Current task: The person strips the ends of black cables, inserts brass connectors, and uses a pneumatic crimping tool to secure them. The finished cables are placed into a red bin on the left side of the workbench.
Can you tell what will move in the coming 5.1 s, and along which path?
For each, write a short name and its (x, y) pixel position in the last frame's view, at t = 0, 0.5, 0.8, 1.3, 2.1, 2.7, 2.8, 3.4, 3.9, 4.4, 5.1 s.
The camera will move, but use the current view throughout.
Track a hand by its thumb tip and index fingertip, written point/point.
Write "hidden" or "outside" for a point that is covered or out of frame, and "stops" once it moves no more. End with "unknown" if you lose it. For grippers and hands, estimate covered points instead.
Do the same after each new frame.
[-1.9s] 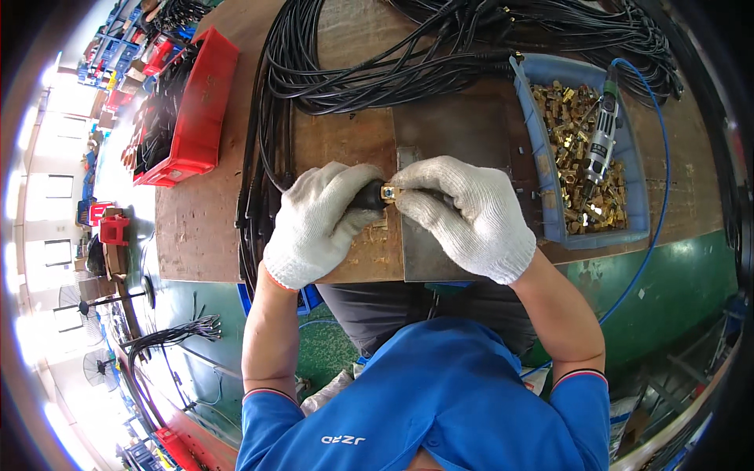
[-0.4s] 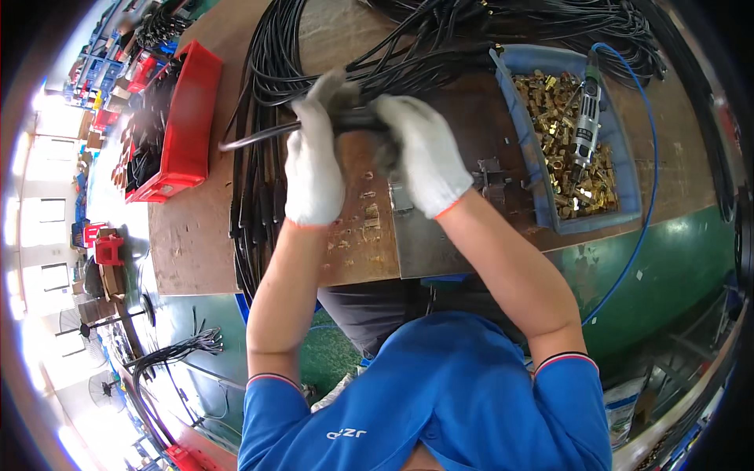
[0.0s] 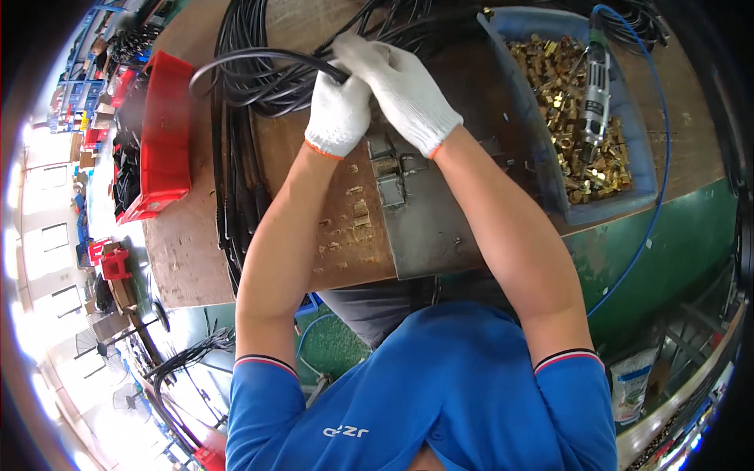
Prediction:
black cable with rubber sleeve: (339, 75) (347, 82) (337, 132) (351, 214) hidden hidden hidden hidden hidden hidden hidden
black cable with rubber sleeve: hidden hidden hidden hidden (258, 214) (270, 205) (279, 202) (270, 204) (248, 211) (258, 207) (263, 206)
left hand: (370, 62)/(383, 72) (374, 74)/(389, 73) (274, 108)/(328, 110) (296, 173)/(354, 153) (318, 242)/(306, 232) (301, 265)/(275, 249) (315, 267)/(292, 243) (335, 263)/(349, 233) (337, 250)/(345, 224) (375, 227)/(389, 202) (376, 214)/(396, 181)
right hand: (345, 55)/(343, 76) (353, 66)/(351, 80) (415, 92)/(416, 82) (347, 241)/(346, 207) (416, 145)/(405, 136) (363, 256)/(358, 247) (348, 298)/(359, 279) (360, 277)/(367, 257) (388, 237)/(396, 225) (567, 64)/(566, 52) (546, 86)/(521, 86)

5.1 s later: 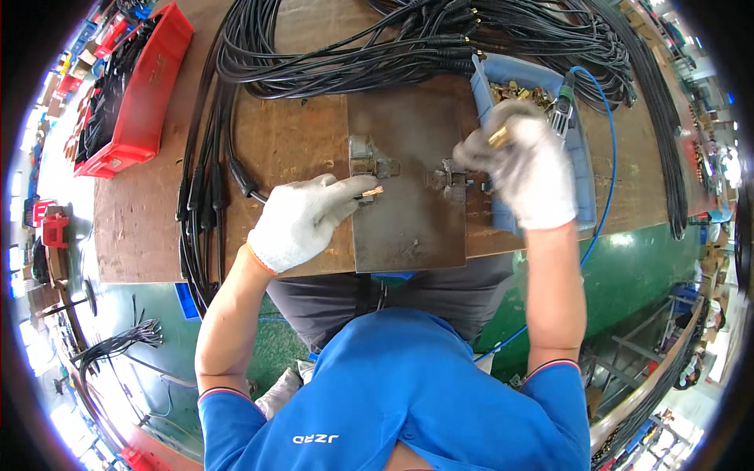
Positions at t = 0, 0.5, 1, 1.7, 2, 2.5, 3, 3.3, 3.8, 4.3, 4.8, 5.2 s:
brass connector: (498, 138) (405, 166) (393, 173) (394, 179) (381, 188) (368, 176) (361, 165) (365, 164) (374, 164) stops
silver and green pneumatic tool: (560, 121) (560, 121) (560, 121) (560, 121) (560, 121) (560, 121) (560, 121) (560, 121) (565, 135) (596, 119) (416, 89) (377, 97)
left hand: (345, 208)/(370, 179) (341, 201)/(367, 169) (339, 202)/(371, 165) (338, 205)/(371, 175) (347, 205)/(359, 184) (346, 192)/(354, 173) (342, 178)/(349, 162) (349, 177)/(355, 162) stops
right hand: (518, 121)/(498, 118) (413, 173)/(398, 155) (407, 179)/(390, 159) (401, 186)/(389, 170) (387, 196)/(376, 181) (378, 185)/(368, 169) (373, 163)/(367, 154) (375, 160)/(373, 152) (547, 127)/(579, 103) (632, 84)/(602, 61) (396, 90)/(392, 58) (347, 145)/(333, 106)

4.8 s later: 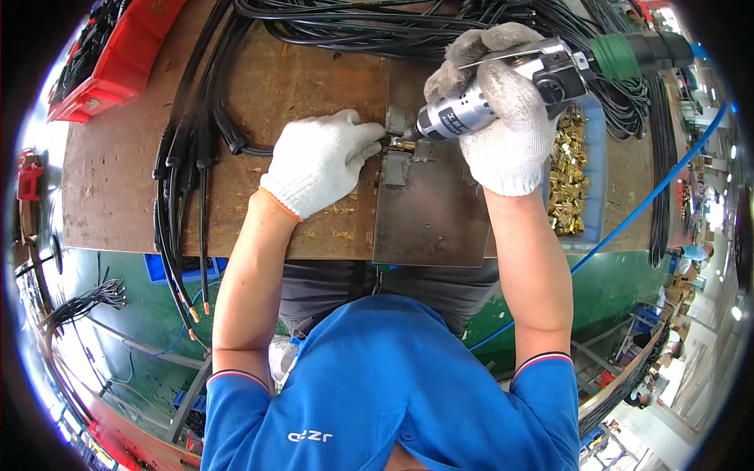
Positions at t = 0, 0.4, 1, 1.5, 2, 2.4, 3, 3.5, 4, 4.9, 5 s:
black cable with rubber sleeve: (230, 130) (229, 129) (230, 131) (229, 132) (236, 128) (247, 127) (280, 137) (316, 120) (373, 153) (394, 177) (397, 173)
brass connector: (402, 144) (400, 145) (400, 146) (395, 139) (421, 145) (426, 148) (477, 126) (499, 125) (470, 163) (435, 183) (434, 177)
silver and green pneumatic tool: (518, 85) (473, 77) (474, 83) (631, 133) (578, 153) (588, 157) stops
left hand: (371, 144)/(376, 134) (370, 146)/(375, 135) (372, 143)/(376, 132) (366, 142)/(377, 123) (392, 151)/(394, 132) (401, 157)/(405, 136) (323, 139)/(328, 85) (297, 132)/(315, 94) (355, 179)/(364, 122) (386, 206)/(384, 156) (381, 199)/(385, 153)
right hand: (487, 75)/(492, 39) (410, 119)/(413, 68) (390, 97)/(401, 73) (653, 86)/(645, 78) (580, 124)/(596, 120) (442, 152)/(429, 135) (490, 122)/(473, 112) (516, 120)/(493, 106) (473, 177)/(476, 151) (445, 194)/(449, 175) (441, 194)/(446, 175)

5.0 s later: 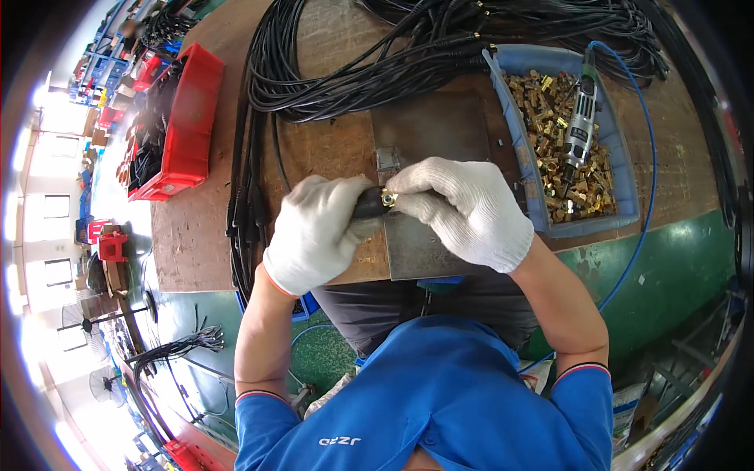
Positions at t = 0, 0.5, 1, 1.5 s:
black cable with rubber sleeve: (369, 203) (369, 176) (367, 107) (370, 95)
brass connector: (389, 198) (398, 171) hidden hidden
left hand: (373, 226)/(365, 189) (367, 193)/(367, 164) (314, 60)/(353, 58) (392, 97)/(404, 98)
right hand: (401, 209)/(399, 193) (368, 174)/(374, 160) (410, 86)/(398, 93) (381, 79)/(364, 90)

